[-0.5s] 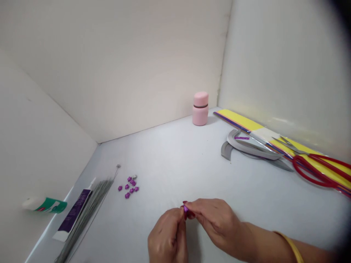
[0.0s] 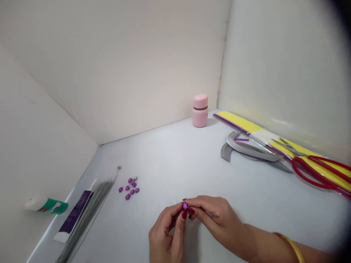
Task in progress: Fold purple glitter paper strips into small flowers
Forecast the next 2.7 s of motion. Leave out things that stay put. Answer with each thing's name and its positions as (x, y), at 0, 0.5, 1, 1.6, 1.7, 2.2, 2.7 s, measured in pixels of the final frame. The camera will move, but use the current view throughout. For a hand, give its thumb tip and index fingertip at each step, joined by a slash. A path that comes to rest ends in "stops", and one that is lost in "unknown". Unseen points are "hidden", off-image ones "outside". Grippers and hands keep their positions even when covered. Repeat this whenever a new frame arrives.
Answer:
small folded purple paper flower: (185, 206) (185, 208) (183, 208) (153, 198) (153, 198) (153, 198) (136, 197)
left hand: (185, 214)/(187, 206) (184, 215)/(186, 213) (181, 215)/(184, 205) (148, 206)/(147, 194) (147, 207)/(147, 197) (137, 204)/(138, 197) (146, 209)/(151, 197)
right hand: (192, 208)/(181, 207) (188, 212)/(181, 212) (186, 213)/(179, 213) (189, 201)/(184, 207) stops

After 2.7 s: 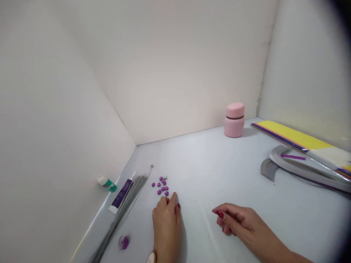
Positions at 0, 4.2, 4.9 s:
bundle of grey-backed paper strips: (302, 171) hidden (278, 165)
purple glitter paper strip: (294, 157) hidden (273, 160)

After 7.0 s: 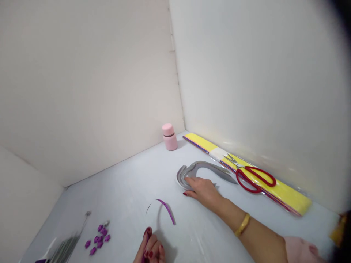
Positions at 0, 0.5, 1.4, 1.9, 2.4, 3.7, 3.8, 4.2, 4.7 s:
bundle of grey-backed paper strips: (183, 178) (186, 187) stops
purple glitter paper strip: (165, 201) (162, 202) (166, 212) (169, 215) (172, 239) (161, 234) (166, 229) (162, 232) (161, 239)
right hand: (187, 192)/(186, 186) (171, 215)/(174, 222) (184, 197)/(183, 205) (182, 195)/(181, 202) (182, 196)/(176, 198) (163, 231)/(169, 232) (163, 231)/(168, 231) (164, 232)/(165, 229) (167, 239)/(172, 250)

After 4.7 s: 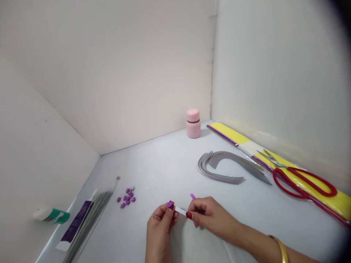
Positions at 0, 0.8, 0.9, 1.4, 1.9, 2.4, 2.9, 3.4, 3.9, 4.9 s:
purple glitter paper strip: (182, 212) (185, 214) (191, 221) (193, 230) (197, 227) (196, 227) (185, 201) (186, 199) (188, 199) (188, 192)
left hand: (175, 204)/(174, 206) (173, 204)/(170, 204) (175, 204)/(173, 205) (186, 212)/(184, 211) (191, 214)/(191, 216) (196, 220)/(195, 222) (197, 221)/(195, 224) (194, 217)/(194, 225) (198, 221)/(203, 230) (199, 220)/(198, 222)
right hand: (188, 213)/(191, 224) (196, 198)/(196, 206) (192, 204)/(195, 213) (184, 220)/(192, 232) (186, 216)/(187, 209) (188, 203)/(192, 206) (198, 181)/(194, 190) (188, 207)/(192, 213) (188, 200)/(192, 209) (188, 201)/(195, 212)

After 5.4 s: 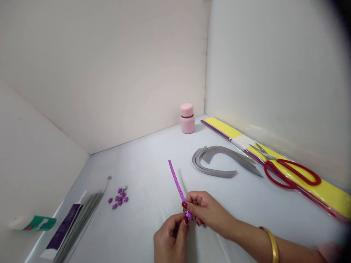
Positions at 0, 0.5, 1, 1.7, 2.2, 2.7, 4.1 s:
purple glitter paper strip: (180, 191) (183, 189) (182, 192) (184, 189) (184, 189) (182, 189) (186, 195)
left hand: (188, 218)/(189, 217) (193, 217)/(193, 223) (190, 215)/(193, 222) (190, 217)/(193, 223) (189, 215)/(190, 221) stops
right hand: (181, 203)/(190, 212) (183, 199)/(187, 208) (181, 204)/(189, 211) (182, 198)/(190, 208) (182, 200)/(190, 209) (182, 209)/(189, 219) (182, 204)/(188, 212)

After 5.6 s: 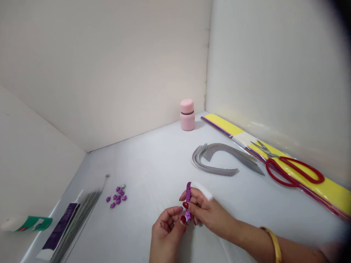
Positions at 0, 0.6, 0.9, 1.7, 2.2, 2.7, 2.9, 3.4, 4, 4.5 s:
purple glitter paper strip: (189, 189) (189, 190) (189, 191) (190, 188) (187, 187) (185, 186) (182, 185) (180, 187) (173, 190) (165, 193)
left hand: (187, 216)/(183, 210) (191, 218)/(189, 215) (190, 217)/(188, 214) (185, 213)/(188, 223) (182, 210)/(187, 224) (183, 213)/(187, 225) (181, 210)/(183, 220) (183, 210)/(185, 221) (179, 210)/(183, 218) (178, 209)/(179, 213)
right hand: (182, 205)/(183, 203) (182, 201)/(182, 199) (182, 200)/(182, 198) (184, 203)/(183, 201) (182, 206)/(187, 217) (181, 205)/(189, 218) (181, 206)/(187, 215) (181, 211)/(188, 218) (181, 214)/(186, 216) (180, 217)/(183, 216)

